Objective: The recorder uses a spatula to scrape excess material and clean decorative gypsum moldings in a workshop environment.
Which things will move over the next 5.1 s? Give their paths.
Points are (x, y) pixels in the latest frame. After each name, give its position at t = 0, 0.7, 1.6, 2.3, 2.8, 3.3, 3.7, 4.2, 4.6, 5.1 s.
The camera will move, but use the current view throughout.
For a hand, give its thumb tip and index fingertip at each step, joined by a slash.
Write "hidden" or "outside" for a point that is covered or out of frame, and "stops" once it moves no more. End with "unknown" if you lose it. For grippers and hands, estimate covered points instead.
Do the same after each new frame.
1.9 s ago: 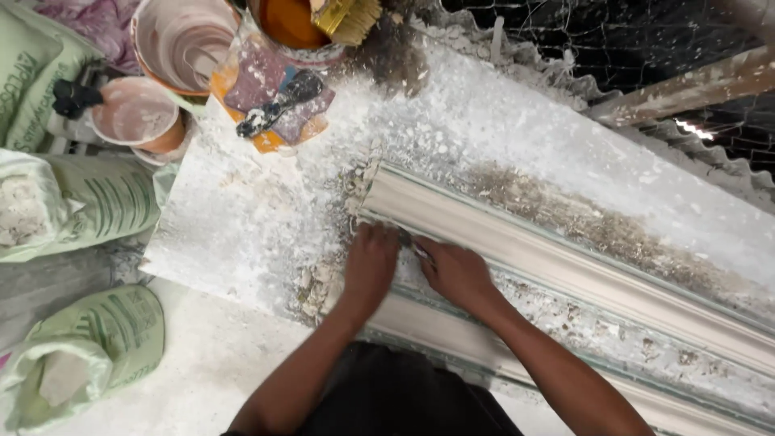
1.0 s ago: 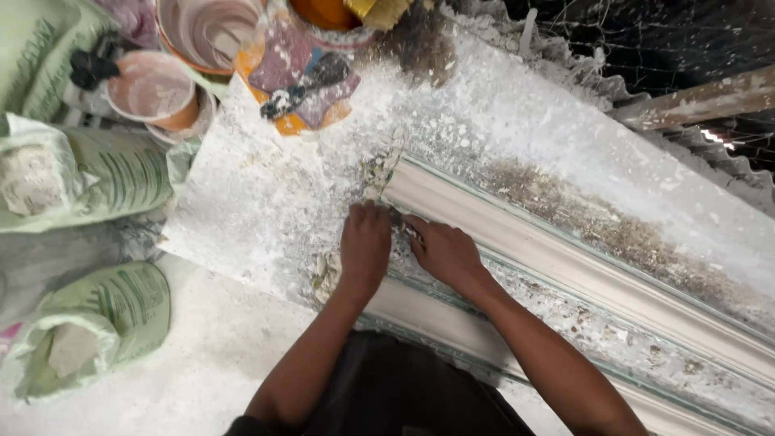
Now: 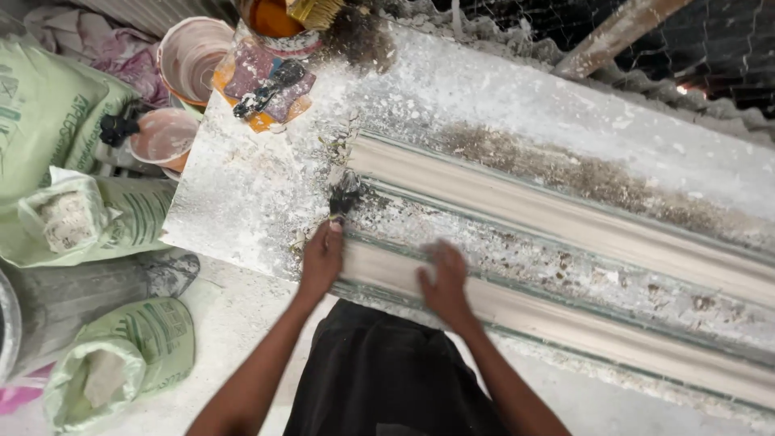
dark plaster-stained spatula: (344, 201) (352, 169) (348, 164) (355, 167) (346, 174) (388, 189) (405, 194) (415, 194) (421, 187) (410, 179)
left hand: (340, 227)/(344, 219) (332, 166)/(342, 164) (329, 165)/(339, 165) (336, 165)/(349, 162) (310, 168)/(336, 165) (359, 180)/(376, 178) (381, 185)/(397, 182) (388, 187)/(403, 185) (406, 186)/(410, 182) (393, 178)/(394, 175)
right hand: (419, 270)/(426, 250) (474, 257)/(506, 244) (474, 254)/(504, 241) (472, 254)/(503, 242) (473, 251)/(505, 240) (473, 251)/(505, 239) stops

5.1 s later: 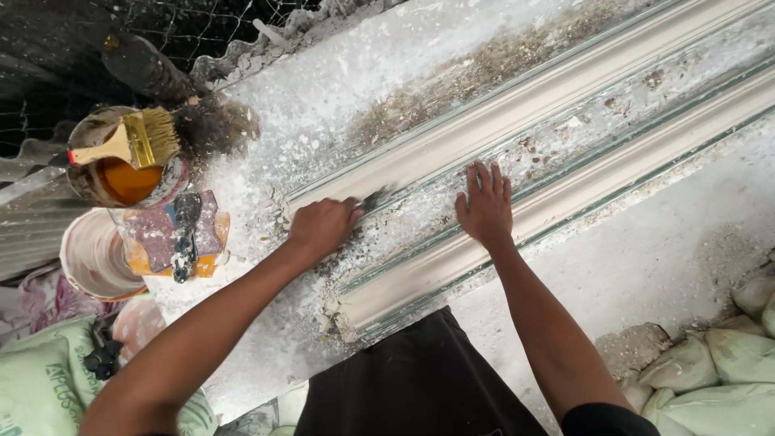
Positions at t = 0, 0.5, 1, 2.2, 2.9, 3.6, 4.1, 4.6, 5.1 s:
dark plaster-stained spatula: (368, 202) (375, 198) (383, 192) (398, 210) (435, 204) (429, 208) (430, 208) stops
left hand: (357, 217)/(353, 212) (367, 212)/(361, 208) (377, 204)/(372, 200) (371, 227)/(380, 212) (413, 227)/(417, 208) (401, 231)/(410, 211) (401, 230)/(413, 214) (408, 221)/(419, 202) (408, 222)/(420, 208)
right hand: (461, 198)/(471, 166) (463, 194)/(471, 164) (460, 194)/(469, 163) (453, 206)/(460, 176) (545, 159)/(537, 148) (538, 159)/(542, 128) stops

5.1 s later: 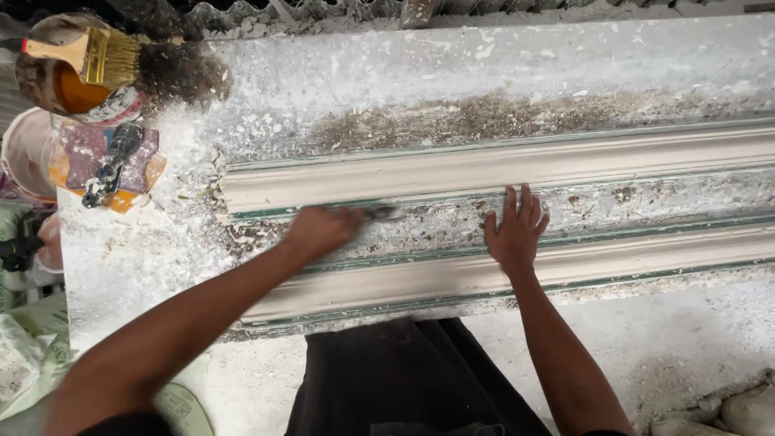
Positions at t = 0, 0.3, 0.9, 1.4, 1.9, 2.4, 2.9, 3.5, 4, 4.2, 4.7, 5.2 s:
dark plaster-stained spatula: (373, 213) (366, 209) (374, 201) (385, 199) (388, 194) (397, 193) (407, 194) (393, 213) (397, 210) (424, 206) (434, 202) (445, 203)
left hand: (342, 220)/(358, 212) (332, 219)/(348, 208) (355, 212)/(359, 203) (370, 206)/(370, 198) (373, 203)/(373, 198) (382, 202)/(379, 196) (392, 201)/(390, 197) (362, 224)/(378, 210) (364, 217)/(380, 207) (392, 213)/(409, 204) (407, 204)/(422, 194) (421, 208)/(432, 201)

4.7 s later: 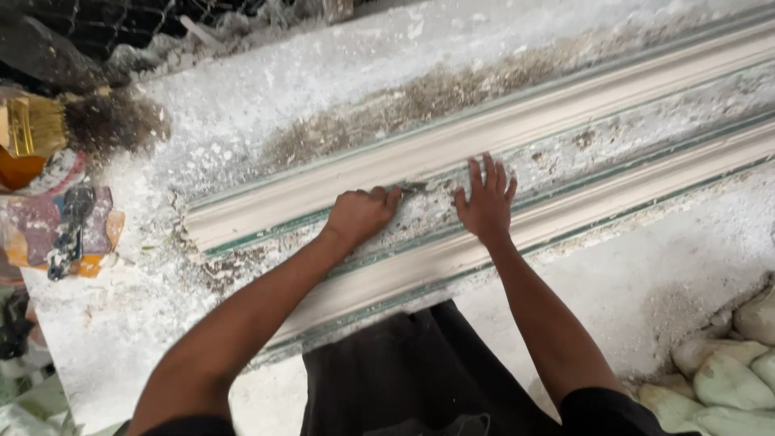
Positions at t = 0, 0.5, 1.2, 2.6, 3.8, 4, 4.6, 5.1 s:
dark plaster-stained spatula: (406, 190) (416, 189) (415, 190) (424, 175) (411, 192) (462, 171) (466, 166) (463, 155)
left hand: (380, 199)/(392, 186) (395, 200)/(403, 190) (388, 202)/(401, 188) (411, 188)/(406, 180) (371, 213)/(394, 188) (429, 191)/(448, 169) (444, 186)/(452, 167) (449, 171)/(445, 163)
right hand: (461, 192)/(472, 159) (459, 192)/(472, 162) (456, 195)/(466, 165) (548, 153)/(570, 123) stops

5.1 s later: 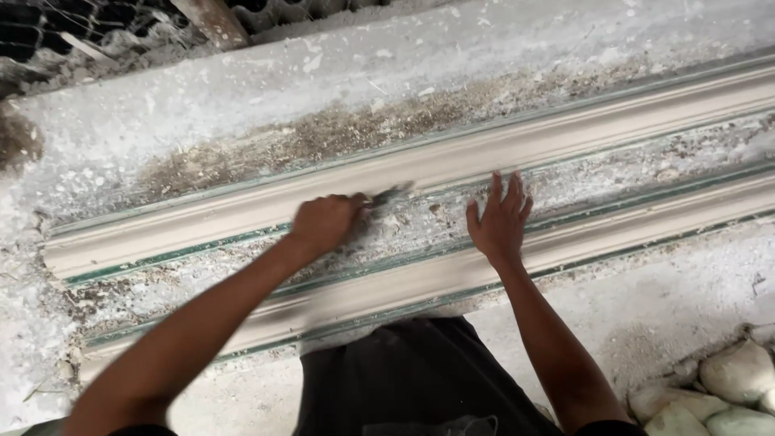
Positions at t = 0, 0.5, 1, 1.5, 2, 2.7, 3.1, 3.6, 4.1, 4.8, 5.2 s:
dark plaster-stained spatula: (379, 199) (384, 199) (389, 194) (404, 197) (430, 203) (392, 194) (376, 203) (428, 203) (477, 202) (422, 198) (474, 185)
left hand: (359, 214)/(362, 204) (370, 212)/(369, 202) (372, 208)/(369, 200) (381, 214)/(384, 200) (402, 215)/(417, 198) (373, 208)/(372, 198) (361, 215)/(359, 205) (410, 217)/(409, 200) (438, 216)/(457, 203) (404, 211)/(405, 200) (458, 197)/(456, 189)
right hand: (472, 203)/(497, 174) (472, 203)/(497, 174) (472, 200)/(497, 175) (492, 204)/(511, 179) (525, 199)/(543, 174) (516, 193)/(537, 169) (502, 207)/(527, 180) (552, 204)/(577, 175) (574, 196)/(599, 167) stops

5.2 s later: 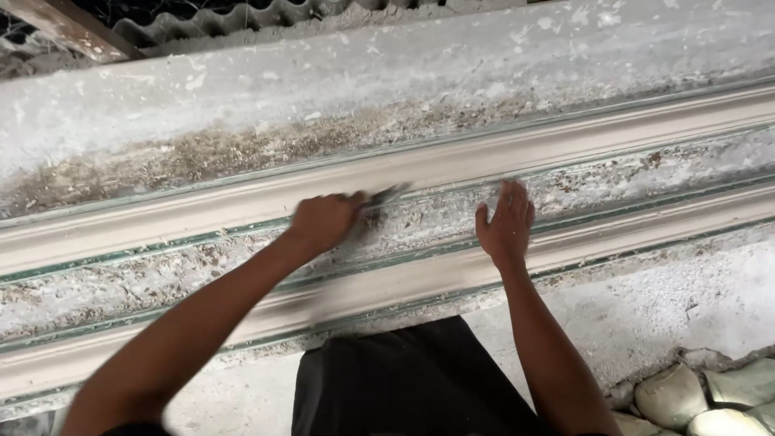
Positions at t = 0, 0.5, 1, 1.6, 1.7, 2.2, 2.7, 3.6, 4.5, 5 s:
dark plaster-stained spatula: (377, 199) (367, 205) (399, 209) (373, 198) (404, 191) (412, 189) (435, 187) (393, 236) stops
left hand: (358, 211)/(361, 202) (342, 222)/(355, 203) (371, 228)/(382, 206) (353, 212)/(356, 198) (384, 202)/(390, 191) (392, 203)/(396, 192) (414, 196)/(413, 191) (389, 262)/(377, 254) (394, 257)/(383, 246) (376, 258)/(375, 244)
right hand: (482, 206)/(505, 179) (479, 205)/(504, 177) (479, 206)/(505, 177) (480, 205)/(505, 179) (479, 205)/(505, 178) (476, 205)/(503, 178) (471, 212)/(495, 186) (535, 218)/(529, 199) (535, 212)/(531, 201) (526, 213)/(526, 194)

